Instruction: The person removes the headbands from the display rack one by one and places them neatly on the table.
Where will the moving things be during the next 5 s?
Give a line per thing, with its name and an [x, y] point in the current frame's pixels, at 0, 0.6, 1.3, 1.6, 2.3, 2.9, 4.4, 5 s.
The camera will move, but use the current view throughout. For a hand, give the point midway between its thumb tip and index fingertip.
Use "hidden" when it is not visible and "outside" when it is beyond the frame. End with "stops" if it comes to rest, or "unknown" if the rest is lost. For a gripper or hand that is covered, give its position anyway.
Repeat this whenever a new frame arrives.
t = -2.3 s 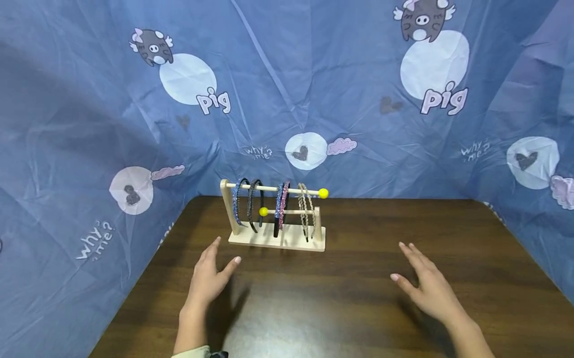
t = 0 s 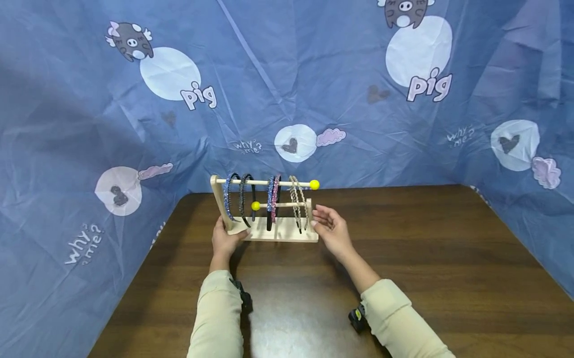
thin gold braided headband: [300, 200] [300, 200] [300, 201] [299, 196] [302, 186] [309, 180] [362, 192] [360, 195]
right hand: [311, 213] [302, 211] [301, 212] [302, 206] [306, 199] [314, 195] [338, 202] [336, 208]

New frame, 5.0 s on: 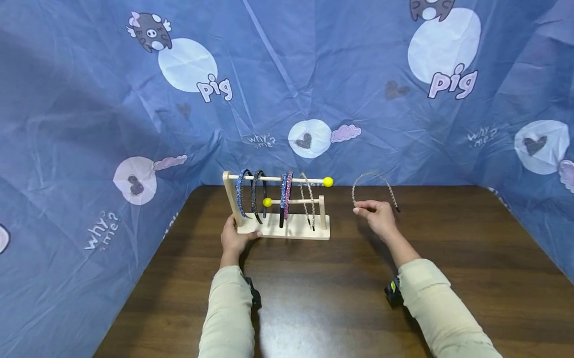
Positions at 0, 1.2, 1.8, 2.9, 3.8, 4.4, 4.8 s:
thin gold braided headband: [374, 193] [357, 210] stops
thin gold braided headband: [308, 201] [308, 201] [308, 201] [308, 201] [308, 201] [316, 195] [318, 181]
right hand: [349, 205] [341, 223] [340, 223] [325, 212] [308, 205] [310, 202] [313, 194]

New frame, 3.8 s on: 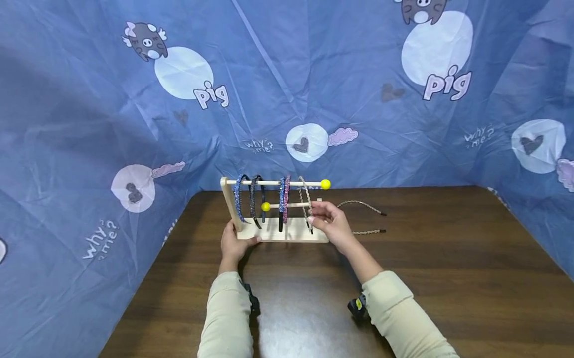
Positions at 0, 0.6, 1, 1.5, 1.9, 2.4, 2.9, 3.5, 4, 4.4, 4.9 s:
thin gold braided headband: [306, 205] [314, 199] [316, 185] [329, 174] [345, 172] [376, 179] [399, 195] [419, 198] [421, 206] [413, 213] [410, 219]
right hand: [306, 209] [308, 206] [310, 198] [322, 194] [339, 190] [362, 195] [385, 204] [398, 208] [400, 215] [397, 223] [393, 231]

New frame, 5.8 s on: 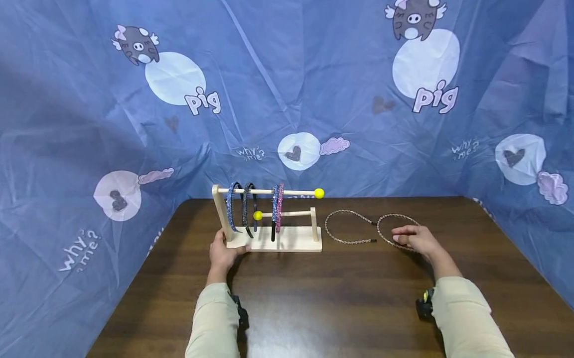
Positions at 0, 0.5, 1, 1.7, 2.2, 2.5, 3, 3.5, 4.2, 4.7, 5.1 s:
pink sparkly headband: [280, 208] [280, 208] [280, 208] [280, 208] [280, 208] [280, 208] [280, 208] [280, 208] [280, 208] [287, 202] [294, 198]
right hand: [386, 232] [375, 222] [364, 219] [346, 218] [328, 219] [320, 219] [305, 217] [288, 215] [278, 214] [285, 212] [292, 208]

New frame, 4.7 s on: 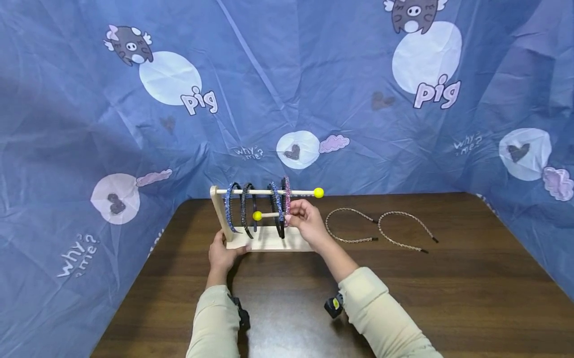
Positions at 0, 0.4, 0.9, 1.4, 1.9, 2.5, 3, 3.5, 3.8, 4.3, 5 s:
pink sparkly headband: [287, 202] [293, 198] [305, 195] [315, 189] [327, 184] [372, 190] [401, 194] [419, 196] [426, 200] [441, 205] [457, 210]
right hand: [284, 212] [292, 208] [305, 206] [314, 203] [327, 199] [367, 195] [391, 199] [405, 205] [413, 207] [433, 209] [448, 215]

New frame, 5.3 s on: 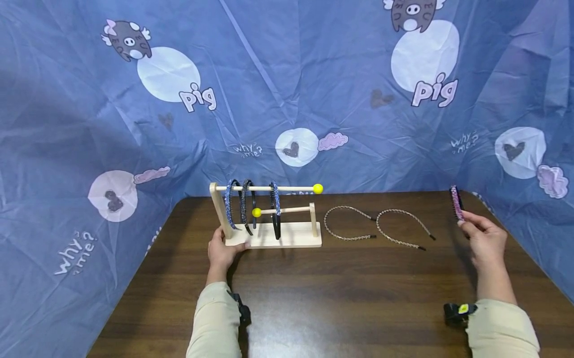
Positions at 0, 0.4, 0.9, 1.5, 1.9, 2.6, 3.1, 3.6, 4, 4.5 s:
pink sparkly headband: [457, 209] [462, 212] [457, 220] [455, 225] [453, 226] [457, 228] stops
right hand: [450, 214] [449, 218] [446, 224] [433, 227] [429, 231] [430, 231] [420, 217] [400, 212] [385, 212] [364, 214]

